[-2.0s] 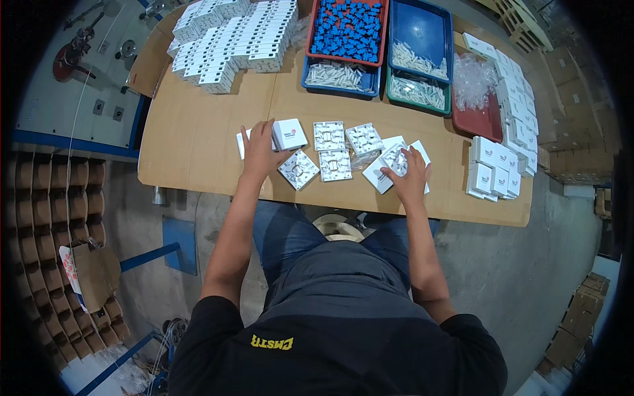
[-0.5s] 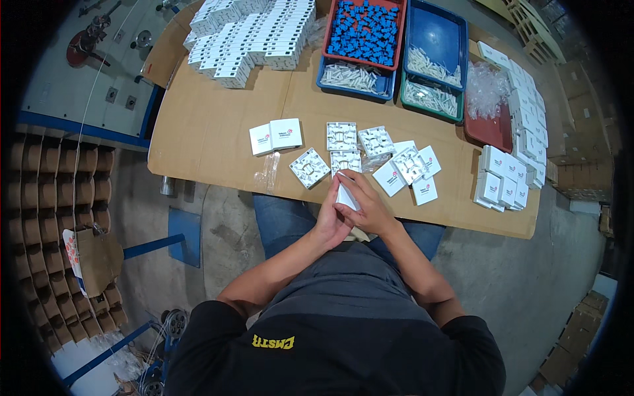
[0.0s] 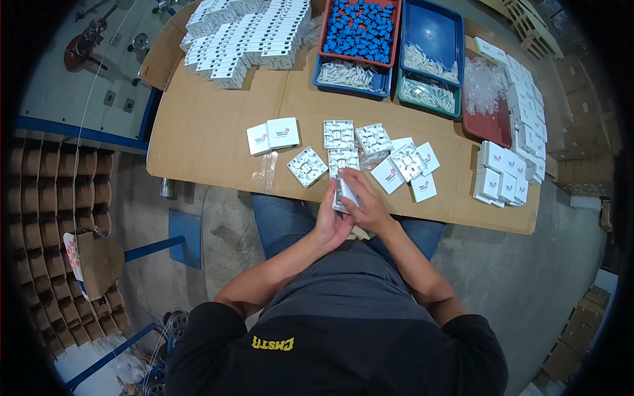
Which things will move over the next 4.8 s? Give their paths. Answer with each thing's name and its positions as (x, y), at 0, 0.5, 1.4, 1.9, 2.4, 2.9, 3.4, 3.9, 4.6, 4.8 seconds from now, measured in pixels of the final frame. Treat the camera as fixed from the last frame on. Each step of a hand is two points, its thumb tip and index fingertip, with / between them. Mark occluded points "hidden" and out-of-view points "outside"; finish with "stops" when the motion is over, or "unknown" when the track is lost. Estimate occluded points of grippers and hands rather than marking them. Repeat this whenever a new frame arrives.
white box lid with logo: (349, 191) (375, 175) (388, 104) (347, 182) (385, 166) (373, 169) (362, 171) (375, 167) stops
white compartment box base: (339, 201) (337, 183) (322, 182) (328, 173) (338, 166) (346, 168) (352, 157) (357, 151) stops
white box lid with logo: (283, 133) (283, 133) (283, 133) (283, 133) (283, 133) (283, 133) (286, 132) (330, 162) (337, 191) (351, 156)
left hand: (330, 182)/(351, 179) (342, 192)/(347, 164) (322, 185)/(322, 161) (329, 171)/(333, 159) (321, 150)/(342, 148) (318, 152)/(309, 141) (289, 150)/(275, 118) (322, 183)/(308, 147) (323, 176)/(341, 173) (322, 174)/(347, 168)
right hand: (341, 199)/(342, 172) (361, 171)/(363, 170) (369, 108)/(376, 98) (336, 181)/(340, 176) (374, 165)/(385, 149) (345, 184)/(350, 150) (350, 177)/(362, 144) (326, 168)/(335, 141) (331, 196)/(330, 169) (359, 167)/(350, 148)

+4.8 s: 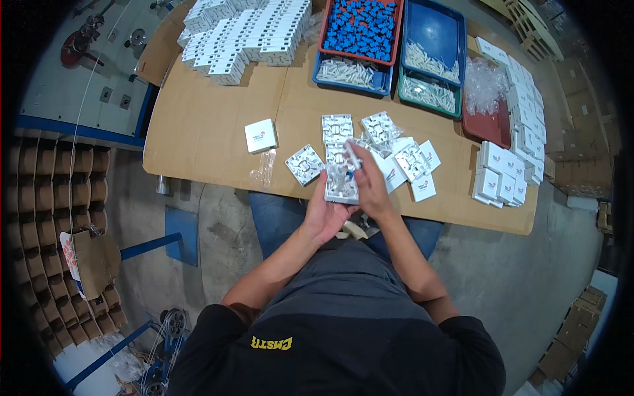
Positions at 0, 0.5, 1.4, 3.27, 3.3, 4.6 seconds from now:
white box lid with logo: (353, 155) (359, 174) (346, 171) hidden hidden (344, 149)
white compartment box base: (342, 184) (333, 182) (327, 174) (318, 152) stops
white box lid with logo: (261, 136) (261, 136) (261, 136) (281, 139) (286, 143) (380, 170)
left hand: (322, 172)/(347, 167) (339, 192)/(341, 164) (313, 164)/(324, 154) (287, 160)/(268, 127) (294, 165)/(276, 131) (327, 173)/(350, 166)
right hand: (360, 167)/(350, 146) (339, 176)/(349, 172) (335, 171)/(338, 166) (305, 155)/(315, 126) (300, 155)/(311, 125) (383, 155)/(377, 146)

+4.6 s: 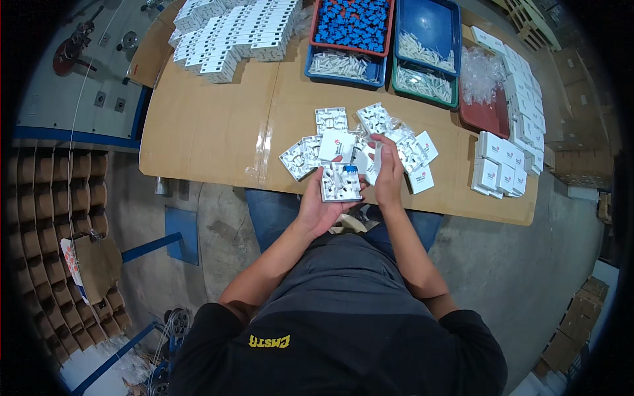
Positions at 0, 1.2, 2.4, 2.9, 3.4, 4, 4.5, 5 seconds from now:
white box lid with logo: (373, 163) (340, 166) (337, 172) (336, 147) (348, 149) (348, 149) (348, 149) (343, 141)
white compartment box base: (341, 182) (315, 177) (322, 171) (323, 145) stops
white compartment box base: (296, 160) (296, 160) (296, 160) (298, 160) (309, 157) stops
bunch of small clear plastic bags: hidden hidden hidden hidden (366, 133) (374, 139) (368, 126) (351, 107)
left hand: (321, 168)/(345, 160) (305, 167)/(311, 156) (311, 160)/(325, 168) (318, 180)/(288, 143) (324, 165)/(303, 139) (366, 138)/(361, 121) (360, 129)/(357, 120) (347, 106)/(341, 104)
right hand: (377, 148)/(371, 139) (328, 167)/(330, 162) (329, 185)/(330, 152) (330, 163)/(331, 132) (379, 144)/(385, 124) (403, 123)/(406, 115) (406, 161)/(413, 150) (335, 168)/(344, 137)

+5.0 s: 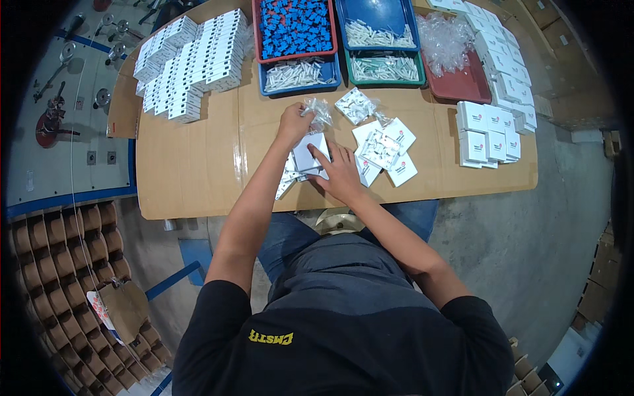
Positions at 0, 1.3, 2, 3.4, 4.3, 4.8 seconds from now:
white box lid with logo: (310, 152) (324, 151) stops
white compartment box base: (381, 148) (389, 145) (365, 140) (313, 177) (303, 173) (305, 165)
white box lid with logo: (400, 135) (401, 128) (390, 124) (360, 165) (311, 176) (312, 168)
bunch of small clear plastic bags: (317, 112) (265, 130) stops
left hand: (314, 112)/(309, 111) (386, 168)/(375, 132) (369, 162)/(351, 131) (284, 156)/(318, 149) (286, 161)/(314, 142) (310, 169)/(316, 149)
right hand: (313, 177)/(312, 146) (400, 151)/(400, 128) (384, 130)/(403, 118) (377, 136)/(347, 145) (309, 190)/(322, 153) (316, 190)/(319, 154)

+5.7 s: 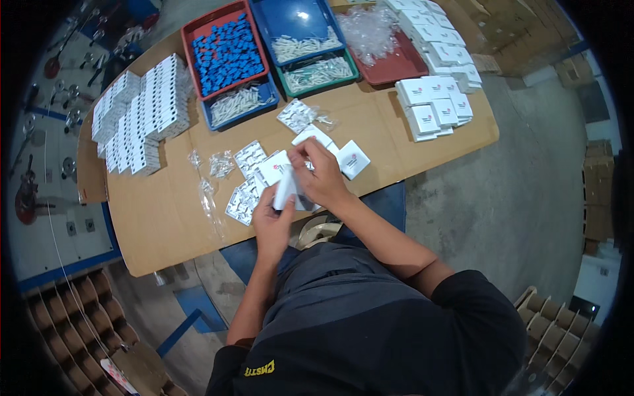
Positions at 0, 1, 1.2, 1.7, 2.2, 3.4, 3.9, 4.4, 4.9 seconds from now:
white compartment box base: (284, 189) (301, 181) (307, 181) (317, 180) (454, 77) (464, 112) (464, 112) (464, 112) hidden
white box lid with logo: (288, 189) (301, 178) (307, 178) (323, 183) (456, 76) (464, 108) stops
left hand: (292, 199)/(286, 182) (301, 190)/(294, 174) (306, 188)/(301, 175) (324, 181)/(316, 174) (315, 205)/(310, 189) (309, 205)/(309, 197) (292, 197)/(276, 182) (283, 188)/(263, 159) (283, 202)/(260, 158)
right hand: (291, 155)/(299, 148) (316, 183)/(314, 169) (320, 182)/(320, 172) (324, 205)/(338, 157) (443, 78)/(465, 69) (478, 106)/(481, 103) (346, 177)/(342, 149) (358, 167)/(355, 139) (293, 198)/(267, 161)

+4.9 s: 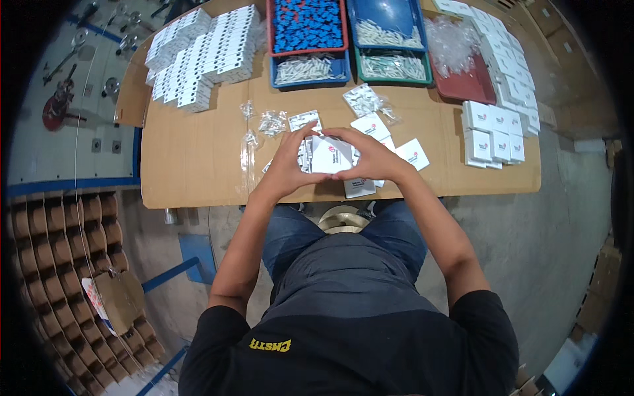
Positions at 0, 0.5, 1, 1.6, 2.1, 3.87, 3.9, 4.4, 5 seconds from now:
white box lid with logo: (331, 155) (326, 167) (309, 168) (333, 181) (330, 154) (483, 145) (481, 144) stops
white compartment box base: (307, 155) (301, 167) (292, 166) (325, 181) (324, 153) (480, 149) stops
left hand: (326, 178)/(316, 129) (271, 163)/(305, 140) (313, 168)/(307, 140) (347, 193)/(337, 156) (328, 169)/(325, 154) (343, 200)/(341, 186) (342, 200)/(340, 187) (319, 178)/(306, 148) (301, 169)/(285, 131)
right hand: (338, 178)/(323, 133) (324, 194)/(326, 154) (320, 198)/(317, 159) (356, 132)/(344, 156) (351, 156)/(350, 146) (481, 158)/(488, 161) (481, 157)/(488, 161) (410, 147)/(411, 140) (317, 164)/(311, 136)

